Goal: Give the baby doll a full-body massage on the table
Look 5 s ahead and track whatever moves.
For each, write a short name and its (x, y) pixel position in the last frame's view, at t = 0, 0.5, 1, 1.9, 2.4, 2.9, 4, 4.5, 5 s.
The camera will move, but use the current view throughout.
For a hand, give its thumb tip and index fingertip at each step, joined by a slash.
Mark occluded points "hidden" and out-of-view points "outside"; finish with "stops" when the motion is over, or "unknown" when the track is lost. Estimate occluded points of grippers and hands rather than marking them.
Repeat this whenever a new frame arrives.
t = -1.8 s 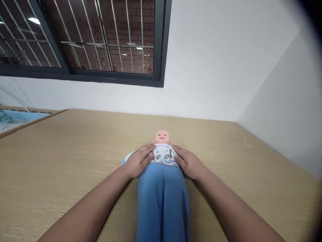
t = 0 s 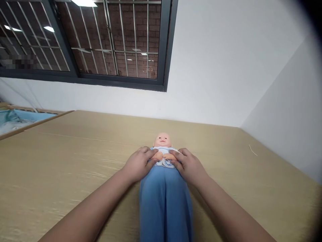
baby doll in white top and blue pants: (164, 174) (164, 172) (163, 170) (163, 169) (163, 168) (163, 165) (165, 175) (164, 167) (164, 165)
left hand: (157, 159)/(159, 153) (143, 148)/(145, 146) (134, 145)/(132, 148) (132, 146)/(130, 147) (131, 147)/(130, 147) (140, 147)/(134, 141) (149, 160)/(154, 151) (136, 148)/(133, 147) (143, 150)/(141, 145)
right hand: (173, 160)/(170, 151) (184, 152)/(179, 149) (192, 149)/(188, 147) (199, 148)/(196, 150) (197, 152)/(198, 152) (190, 150)/(195, 144) (181, 160)/(177, 147) (193, 152)/(192, 149) (184, 150)/(187, 146)

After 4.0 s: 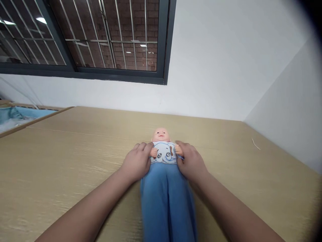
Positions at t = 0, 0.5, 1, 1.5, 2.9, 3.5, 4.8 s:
baby doll in white top and blue pants: (164, 171) (163, 163) (163, 161) (162, 168) (162, 162) (163, 171) (162, 164)
left hand: (148, 156)/(154, 147) (136, 144)/(133, 142) (142, 146)/(140, 141) (147, 156)/(152, 153) (143, 145)/(141, 144) (150, 157)/(153, 157) unknown
right hand: (181, 156)/(177, 143) (193, 147)/(193, 144) (184, 146)/(187, 141) (175, 158)/(167, 148) (184, 144)/(188, 139) (179, 162)/(170, 151) (186, 146)/(190, 139)

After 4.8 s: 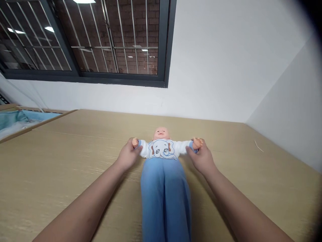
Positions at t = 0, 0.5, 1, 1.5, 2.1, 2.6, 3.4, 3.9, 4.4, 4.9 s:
baby doll in white top and blue pants: (163, 167) (164, 173) (164, 173) (164, 171) (164, 164) (161, 165) (165, 176) (162, 167) stops
right hand: (188, 148)/(192, 141) (181, 163)/(178, 159) (182, 163)/(180, 159) (192, 154)/(190, 152) (195, 150)/(196, 147) (191, 151)/(198, 153) (183, 166)/(179, 161) (191, 152)/(193, 153) (192, 152)/(193, 151) (184, 156)/(186, 157)

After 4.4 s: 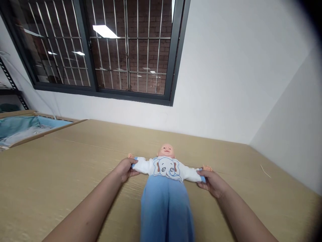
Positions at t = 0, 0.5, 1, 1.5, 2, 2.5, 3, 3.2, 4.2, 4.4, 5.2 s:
baby doll in white top and blue pants: (166, 184) (168, 185) (169, 190) (168, 187) (168, 186) (167, 182) (167, 182) (167, 183) (165, 187) stops
left hand: (140, 162)/(139, 159) (152, 169)/(152, 169) (157, 178)/(158, 174) (147, 172)/(146, 171) (137, 170)/(137, 166) (132, 168)/(132, 164) (134, 170)/(136, 165) (135, 171)/(137, 166) outside outside outside/(155, 241)
right hand: (196, 171)/(197, 171) (188, 175)/(190, 176) (187, 184)/(183, 180) (192, 178)/(197, 178) (201, 175)/(198, 173) (204, 174)/(201, 172) (205, 179)/(197, 174) (204, 179)/(196, 173) (202, 172)/(196, 167) (199, 178)/(192, 164) (187, 172)/(190, 169)

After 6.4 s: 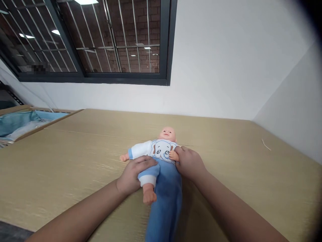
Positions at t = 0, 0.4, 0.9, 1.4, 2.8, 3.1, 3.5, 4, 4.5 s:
baby doll in white top and blue pants: (164, 167) (163, 166) (161, 163) (163, 160) (167, 167) (166, 166) (168, 165) (167, 165) (166, 168)
left hand: (154, 176)/(158, 164) (147, 200)/(154, 180) (141, 206)/(154, 204) (148, 201)/(155, 194) (149, 221)/(162, 212) (154, 220)/(169, 213) (160, 219)/(170, 209) (155, 215)/(169, 214) (152, 229)/(161, 205)
right hand: (179, 159)/(177, 156) (182, 155)/(185, 155) (191, 146)/(190, 144) (190, 145)/(192, 143) (194, 149)/(193, 146) (194, 150)/(192, 145) (193, 149)/(193, 145) (193, 150)/(194, 146) (193, 150)/(196, 146)

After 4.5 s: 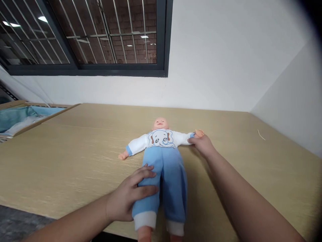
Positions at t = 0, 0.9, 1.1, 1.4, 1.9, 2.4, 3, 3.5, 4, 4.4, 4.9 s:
baby doll in white top and blue pants: (163, 158) (163, 157) (162, 156) (163, 154) (162, 153) (159, 156) (160, 156) (162, 151) (162, 151) (158, 153) (156, 155)
left hand: (150, 213)/(158, 192) (154, 169)/(159, 158) (151, 183)/(158, 169) (147, 200)/(160, 196) (151, 194)/(159, 186) (149, 173)/(154, 165) (149, 179)/(154, 167) (148, 193)/(156, 185) (148, 193)/(158, 184) (149, 177)/(154, 162) (151, 171)/(151, 156)
right hand: (189, 140)/(192, 137) (178, 146)/(176, 146) (182, 144)/(182, 142) (190, 139)/(192, 136) (189, 138)/(191, 132) (175, 146)/(171, 144) (179, 147)/(177, 144) (187, 143)/(188, 139) (189, 139)/(189, 135) (172, 148)/(166, 142) (169, 151)/(163, 146)

